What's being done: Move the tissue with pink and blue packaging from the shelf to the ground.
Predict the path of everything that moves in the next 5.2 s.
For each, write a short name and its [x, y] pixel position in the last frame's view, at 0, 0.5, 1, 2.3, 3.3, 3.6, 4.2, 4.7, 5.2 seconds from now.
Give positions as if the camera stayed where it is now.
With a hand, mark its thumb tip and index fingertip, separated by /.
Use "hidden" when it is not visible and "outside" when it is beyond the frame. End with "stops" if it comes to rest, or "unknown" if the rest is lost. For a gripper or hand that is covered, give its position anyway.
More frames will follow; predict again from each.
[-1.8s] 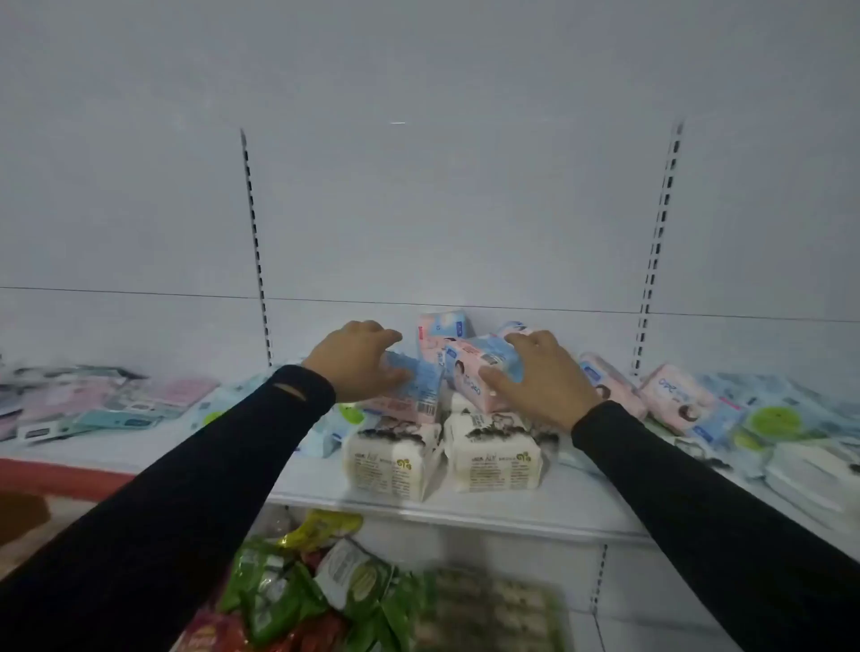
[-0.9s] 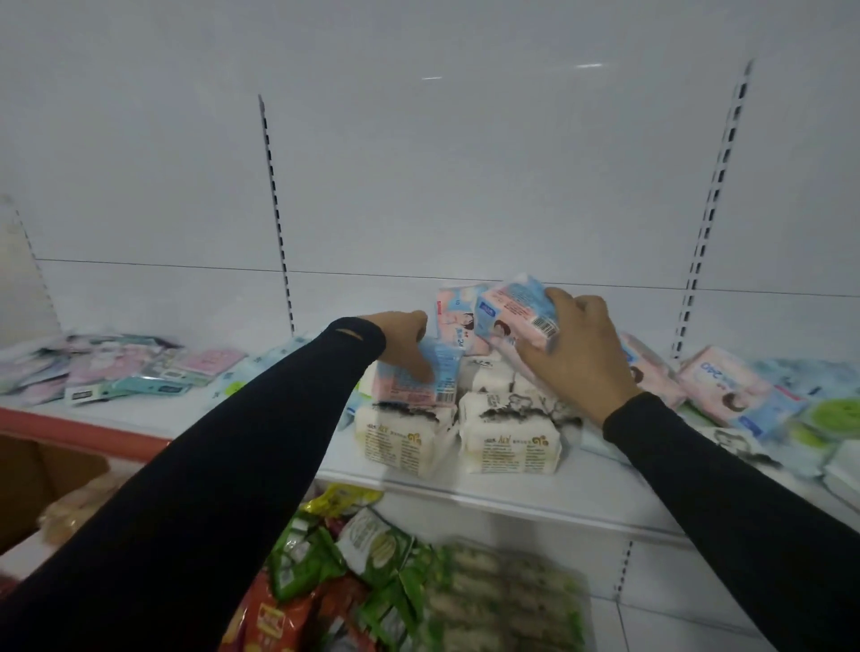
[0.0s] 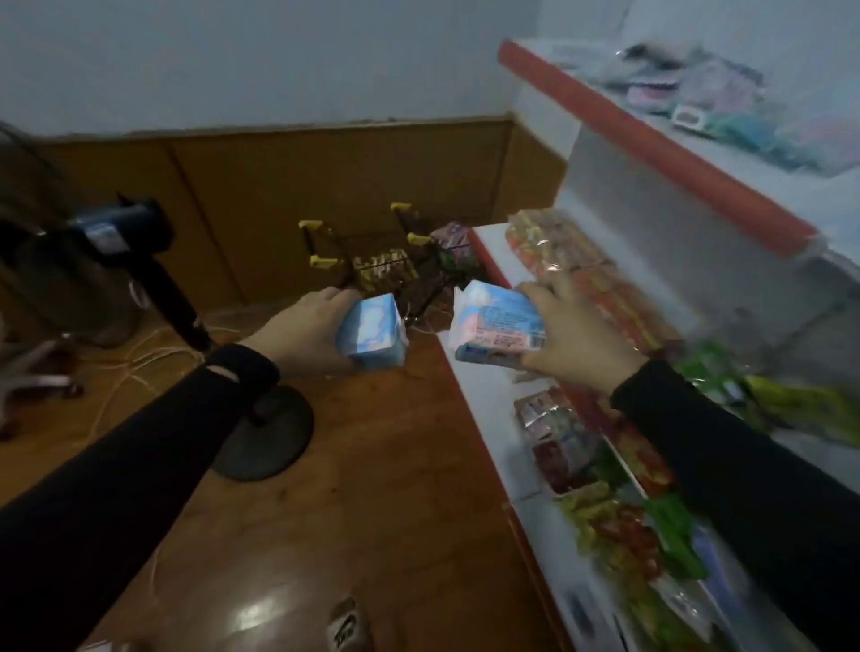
pink and blue tissue pack: [371, 331] [328, 357] [355, 457] [349, 466] stops
pink and blue tissue pack: [496, 324] [397, 343] [391, 445] [382, 456] stops
left hand: [376, 365]/[364, 298] [331, 376]/[323, 345] [351, 465]/[348, 445] [379, 245]/[370, 227] outside outside unknown
right hand: [502, 360]/[516, 285] [399, 361]/[405, 325] [398, 450]/[397, 432] [415, 247]/[424, 220] unknown

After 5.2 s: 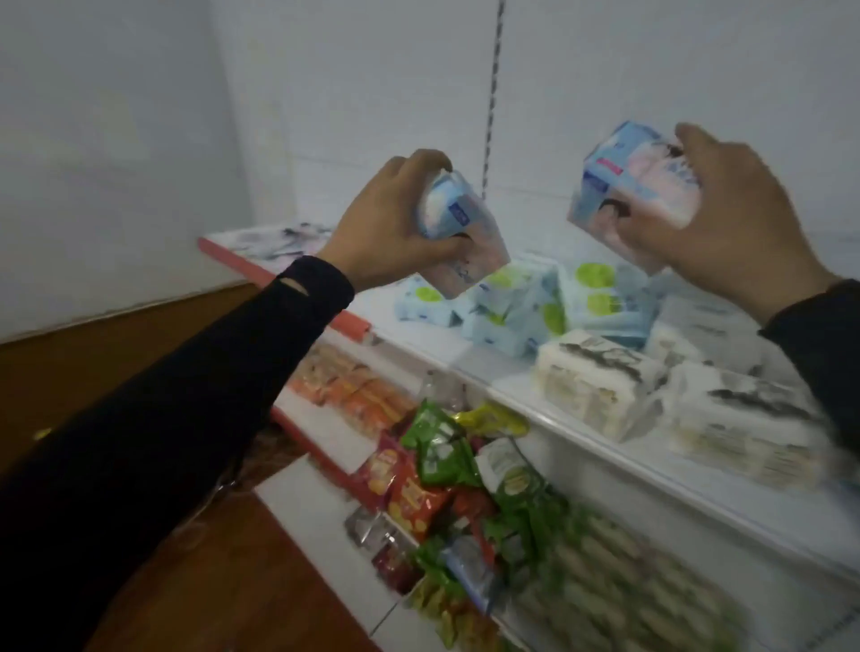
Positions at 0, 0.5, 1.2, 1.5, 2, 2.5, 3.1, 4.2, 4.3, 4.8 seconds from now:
pink and blue tissue pack: [460, 234] outside [62, 649] outside outside outside stops
pink and blue tissue pack: [636, 192] [159, 415] [155, 565] [188, 619] outside outside stops
left hand: [465, 243]/[445, 178] outside outside/[48, 640] outside outside [121, 569]/[116, 560] [12, 328]/[25, 304] outside outside outside
right hand: [623, 221]/[677, 130] [163, 454]/[196, 398] [168, 580]/[160, 548] [199, 629]/[194, 603] outside/[187, 638] [163, 539]/[169, 520] [108, 337]/[146, 304] outside outside outside

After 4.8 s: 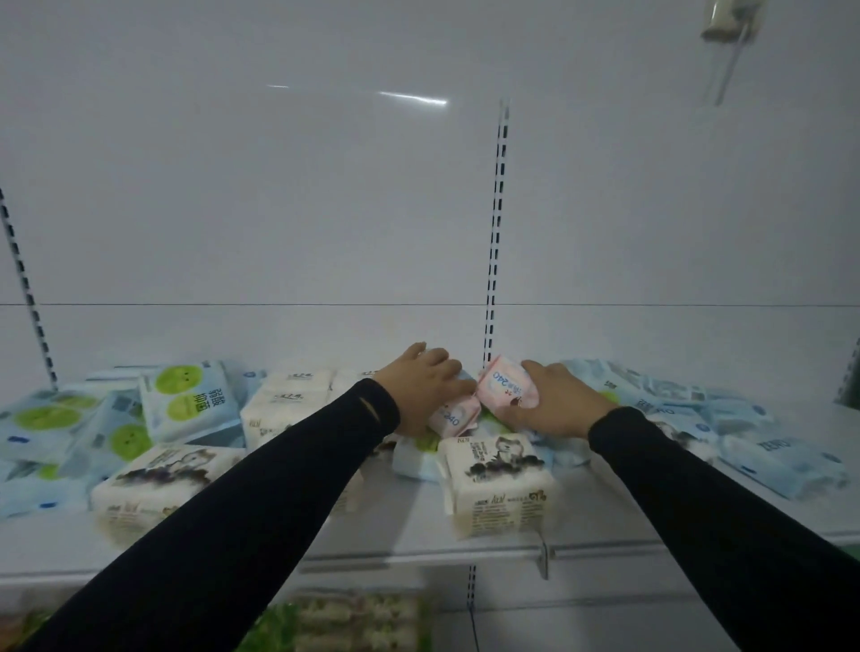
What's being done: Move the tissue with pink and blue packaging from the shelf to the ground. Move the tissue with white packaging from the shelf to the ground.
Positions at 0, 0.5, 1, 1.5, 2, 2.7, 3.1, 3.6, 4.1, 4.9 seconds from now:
pink and blue tissue pack: [454, 410] [405, 338] outside hidden hidden outside outside stops
pink and blue tissue pack: [509, 387] [501, 320] outside hidden outside outside outside stops
left hand: [436, 423]/[475, 379] [382, 369]/[392, 309] outside unknown
right hand: [493, 416]/[519, 388] [491, 342]/[513, 317] outside unknown

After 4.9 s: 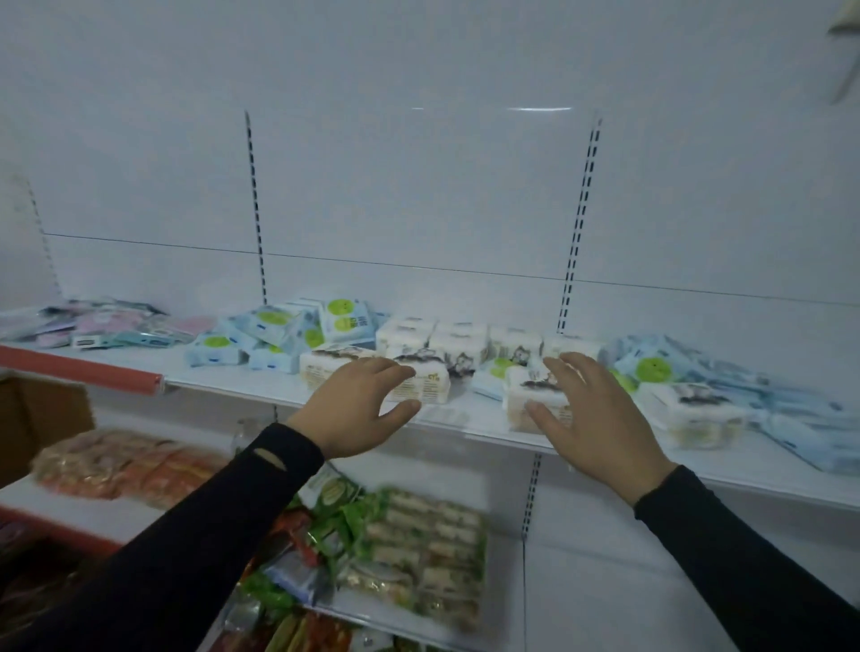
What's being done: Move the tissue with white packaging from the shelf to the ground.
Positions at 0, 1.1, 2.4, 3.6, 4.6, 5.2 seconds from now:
white tissue pack: [419, 378] [427, 387] outside outside stops
white tissue pack: [533, 398] [541, 401] outside outside stops
left hand: [422, 400]/[416, 368] [439, 399]/[425, 358] outside outside [196, 413]/[206, 371] [354, 359]/[350, 328]
right hand: [533, 404]/[548, 359] [536, 421]/[544, 368] outside outside [262, 393]/[286, 350] [409, 353]/[416, 326]

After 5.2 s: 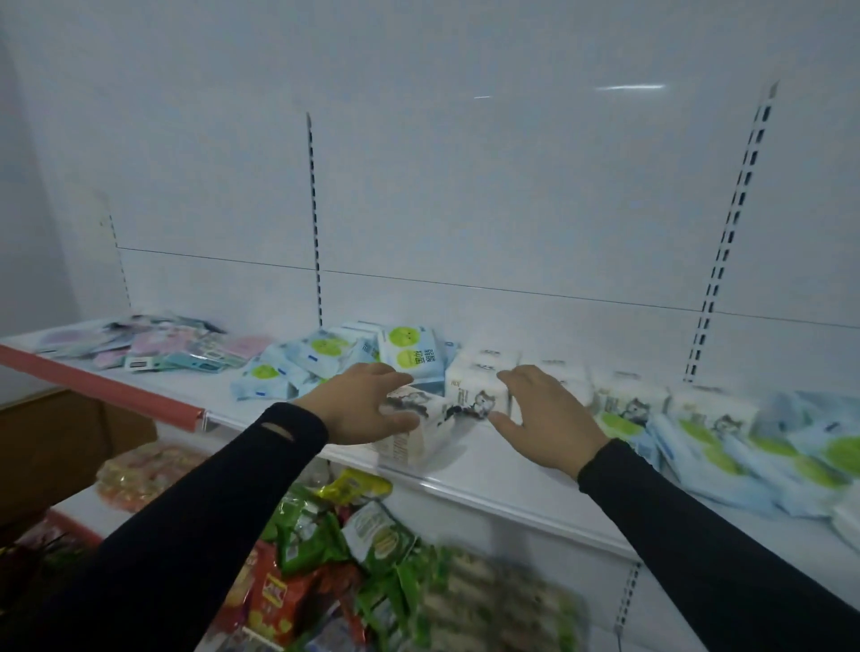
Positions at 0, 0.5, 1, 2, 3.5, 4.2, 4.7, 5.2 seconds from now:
white tissue pack: [414, 425] [422, 434] [364, 401] outside outside stops
white tissue pack: [478, 384] [469, 385] [454, 334] outside outside stops
left hand: [420, 416]/[415, 370] [392, 453]/[425, 394] [361, 430]/[356, 366] unknown
right hand: [491, 408]/[498, 370] [469, 411]/[489, 370] [450, 362]/[478, 314] outside outside outside/[66, 618] [416, 467]/[445, 407] [594, 381]/[593, 354]

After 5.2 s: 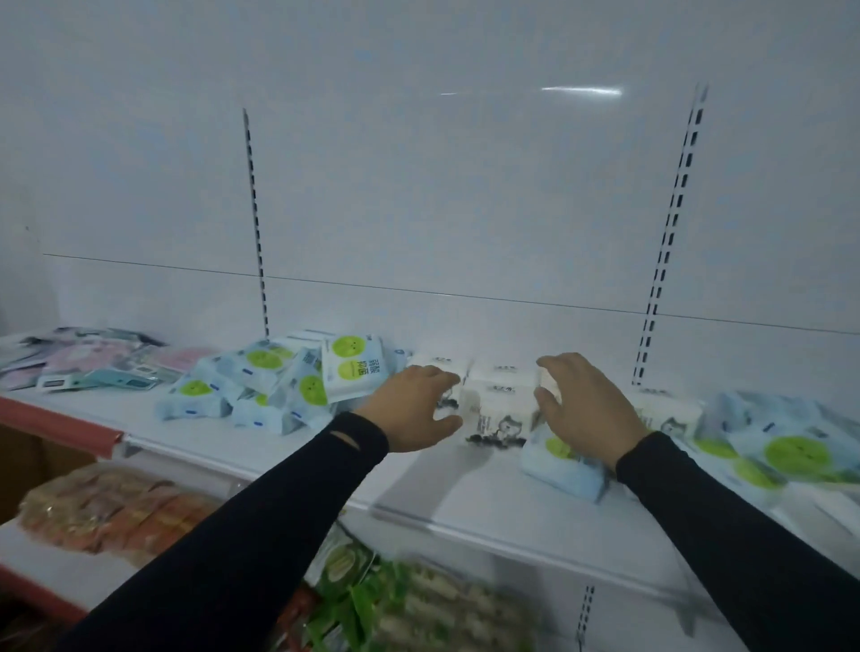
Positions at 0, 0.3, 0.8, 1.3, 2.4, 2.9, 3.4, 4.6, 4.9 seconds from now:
white tissue pack: [501, 409] [510, 404] [464, 398] [135, 506] outside outside outside hidden hidden
white tissue pack: [504, 370] [504, 370] [506, 391] [356, 319] outside outside outside hidden hidden
left hand: [462, 416]/[458, 376] [504, 429]/[498, 390] [453, 422]/[462, 364] [146, 559]/[121, 447] outside outside outside [337, 483]/[331, 422] [449, 427]/[437, 388]
right hand: [539, 388]/[539, 360] [529, 365]/[527, 345] [491, 409]/[504, 384] [351, 361]/[373, 292] outside outside outside [444, 468]/[465, 412] [571, 419]/[578, 383]

